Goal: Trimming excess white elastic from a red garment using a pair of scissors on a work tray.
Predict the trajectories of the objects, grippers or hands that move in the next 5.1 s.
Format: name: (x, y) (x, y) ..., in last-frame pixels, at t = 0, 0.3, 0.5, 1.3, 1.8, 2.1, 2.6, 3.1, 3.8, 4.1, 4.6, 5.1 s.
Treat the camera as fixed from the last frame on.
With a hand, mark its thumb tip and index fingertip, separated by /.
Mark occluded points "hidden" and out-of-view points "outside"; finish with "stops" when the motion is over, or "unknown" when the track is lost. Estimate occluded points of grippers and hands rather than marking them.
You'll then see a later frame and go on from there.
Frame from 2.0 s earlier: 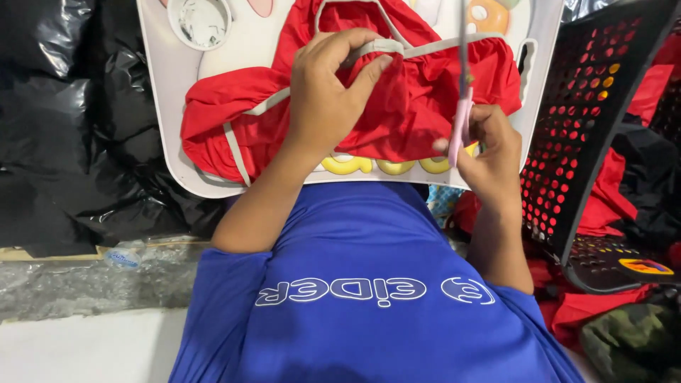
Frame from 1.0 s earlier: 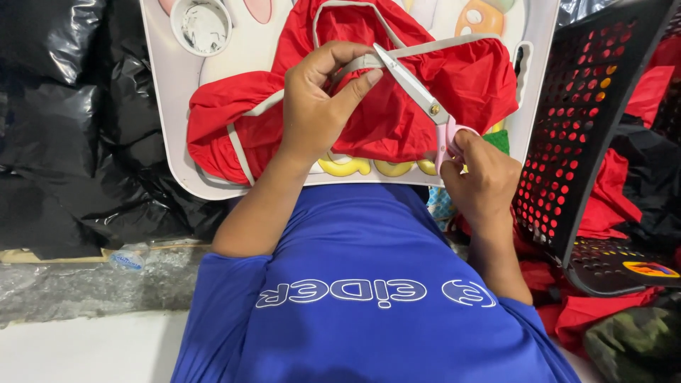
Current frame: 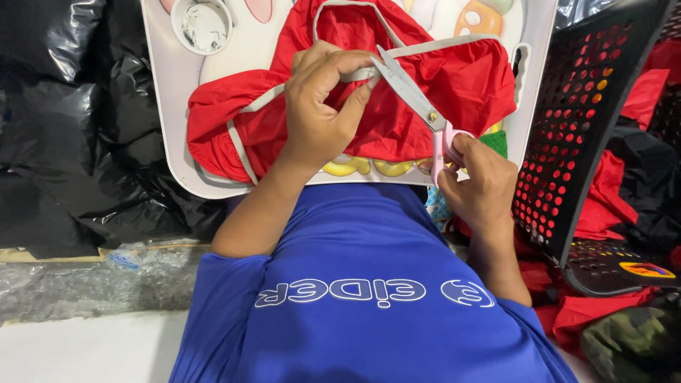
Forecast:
pink-handled scissors: (432, 117) (458, 108) (472, 108) (436, 132) (440, 137) (490, 124) (435, 140) (410, 154) (406, 156) (403, 158) (444, 139) (429, 135)
red garment with white elastic trim: (366, 96) (366, 96) (365, 96) (364, 96) (363, 98) (362, 98) (360, 106) (364, 115) (368, 118) (367, 118) (365, 121) (357, 117)
left hand: (375, 79)/(378, 66) (376, 78)/(377, 65) (380, 84)/(374, 68) (355, 72)/(362, 90) (355, 76)/(361, 99) (363, 85)/(361, 88) (356, 82)/(347, 78) (365, 104)/(345, 101) (362, 111)/(343, 108) (360, 112)/(342, 109) (365, 112)/(364, 98) (349, 100)/(358, 93)
right hand: (447, 161)/(456, 158) (440, 155)/(459, 146) (436, 164)/(468, 148) (447, 174)/(469, 178) (468, 177)/(475, 180) (452, 185)/(481, 160) (430, 201)/(447, 178) (412, 215)/(426, 192) (407, 215)/(431, 196) (404, 213)/(431, 202) (419, 198)/(445, 178) (452, 168)/(461, 168)

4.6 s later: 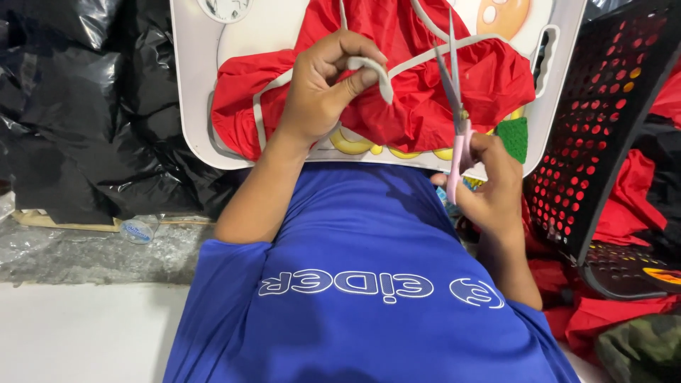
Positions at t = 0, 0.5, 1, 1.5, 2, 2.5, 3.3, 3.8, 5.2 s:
pink-handled scissors: (461, 116) (445, 113) (460, 105) (465, 104) (486, 100) (476, 103) (436, 109) (439, 120) (440, 122)
red garment with white elastic trim: (380, 85) (372, 82) (366, 83) stops
left hand: (380, 73)/(380, 60) (365, 63)/(375, 56) (368, 63)/(373, 61) (370, 65)/(375, 63) (368, 65)/(379, 63) (375, 71)/(380, 62) (375, 86)/(374, 73) (374, 74)/(369, 70) (362, 71)/(357, 65)
right hand: (431, 177)/(459, 157) (468, 148)/(477, 147) (494, 143)/(497, 142) (487, 134)/(504, 142) (463, 140)/(500, 145) (468, 139)/(493, 155) (432, 159)/(449, 151) (421, 176)/(446, 154) (448, 164)/(461, 163)

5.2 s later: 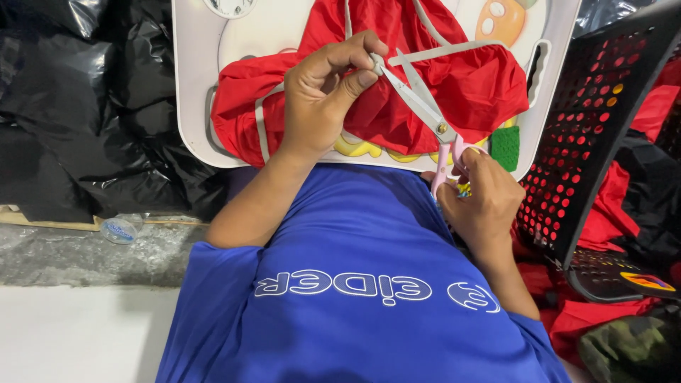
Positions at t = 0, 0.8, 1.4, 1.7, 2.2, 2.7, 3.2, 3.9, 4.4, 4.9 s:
pink-handled scissors: (442, 129) (455, 126) (441, 132) (443, 128) (445, 123) (436, 126) (460, 121) (417, 129) (459, 121) (434, 134)
left hand: (375, 75)/(371, 69) (374, 77)/(372, 70) (372, 77)/(372, 69) (373, 77)/(372, 69) (369, 72)/(367, 65) (367, 74)/(367, 67) (379, 87)/(381, 84) (379, 95)/(380, 88) (379, 92)/(380, 87) (378, 89)/(381, 80)
right hand: (448, 170)/(462, 169) (434, 166)/(466, 171) (445, 171)/(463, 170) (436, 159)/(463, 169) (447, 149)/(469, 156) (435, 146)/(461, 170) (426, 170)/(456, 153) (399, 181)/(429, 162) (424, 181)/(456, 159) (426, 167)/(460, 171)

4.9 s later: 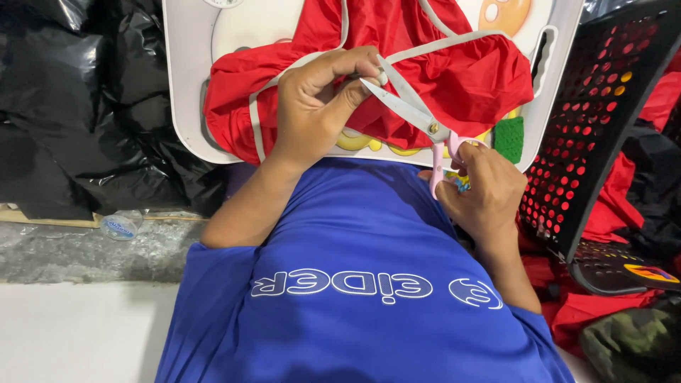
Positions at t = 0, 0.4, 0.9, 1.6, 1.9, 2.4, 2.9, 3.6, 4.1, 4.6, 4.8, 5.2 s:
pink-handled scissors: (434, 128) (439, 127) (490, 114) (424, 129) (424, 127) (505, 99) (455, 36) (479, 63) (449, 58) (463, 87) (445, 110) (425, 128)
red garment with white elastic trim: (377, 82) (374, 83) (371, 84) (380, 79) (383, 78) (390, 79) (399, 79) (391, 82) (391, 84) (380, 83) stops
left hand: (375, 83)/(377, 73) (373, 84)/(375, 74) (369, 83)/(371, 78) (377, 91)/(376, 75) (382, 89)/(385, 73) (369, 80)/(370, 77) (392, 103)/(394, 86) (375, 87)/(370, 74) (389, 102)/(382, 48) (371, 87)/(361, 43) stops
right hand: (426, 162)/(461, 166) (464, 166)/(467, 165) (443, 170)/(476, 150) (417, 165)/(448, 161) (427, 156)/(452, 167) (453, 147)/(474, 142) (403, 108)/(437, 83) (400, 103)/(436, 98) (388, 114)/(416, 98) (414, 135)/(442, 121) (407, 160)/(437, 141) (413, 157)/(448, 168)

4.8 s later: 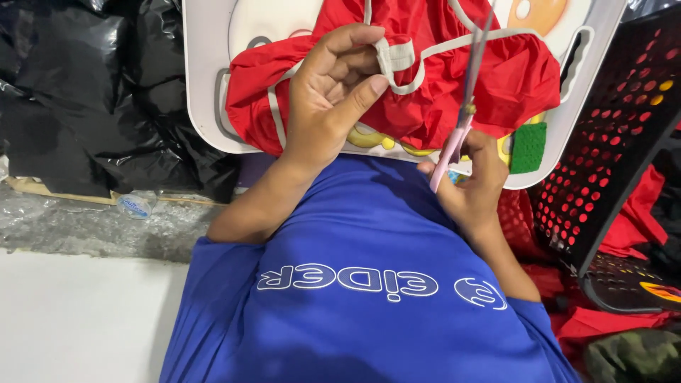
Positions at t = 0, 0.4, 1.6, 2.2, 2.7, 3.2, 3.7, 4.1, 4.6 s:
pink-handled scissors: (467, 110) (444, 127) (445, 126) (445, 125) (443, 124) (445, 122) (439, 124) stops
left hand: (386, 80)/(378, 34) (388, 82)/(378, 35) (379, 93)/(373, 62) (380, 95)/(374, 66) (379, 94)/(373, 67) (380, 93)/(372, 70) (380, 97)/(375, 71) (375, 100)/(371, 75) (376, 100)/(371, 78)
right hand: (422, 160)/(455, 141) (428, 157)/(465, 170) (438, 151)/(472, 156) (439, 150)/(474, 148) (434, 151)/(473, 149) (435, 151)/(472, 164) (444, 158)/(469, 159) (429, 155)/(466, 165) (427, 152)/(466, 166)

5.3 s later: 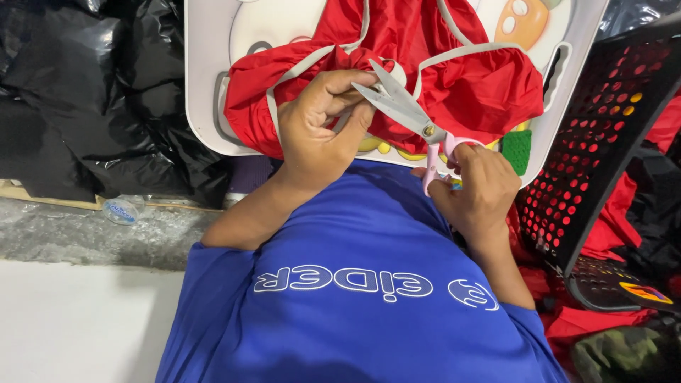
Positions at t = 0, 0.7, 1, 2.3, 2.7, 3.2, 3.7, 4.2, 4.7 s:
pink-handled scissors: (428, 131) (467, 118) (470, 101) (435, 131) (439, 128) (444, 129) (443, 131) (473, 121) (445, 139)
left hand: (374, 103)/(370, 80) (380, 96)/(379, 66) (389, 96)/(382, 81) (370, 93)/(369, 89) (368, 95)/(369, 90) (372, 96)/(372, 89) (368, 91)/(367, 85) (382, 100)/(376, 101) (367, 90)/(360, 103)
right hand: (421, 161)/(458, 167) (423, 170)/(464, 152) (421, 163)/(453, 143) (441, 157)/(465, 161) (439, 162)/(468, 167) (437, 158)/(471, 171) (432, 161)/(470, 167) (436, 177)/(467, 160) (425, 188)/(457, 171)

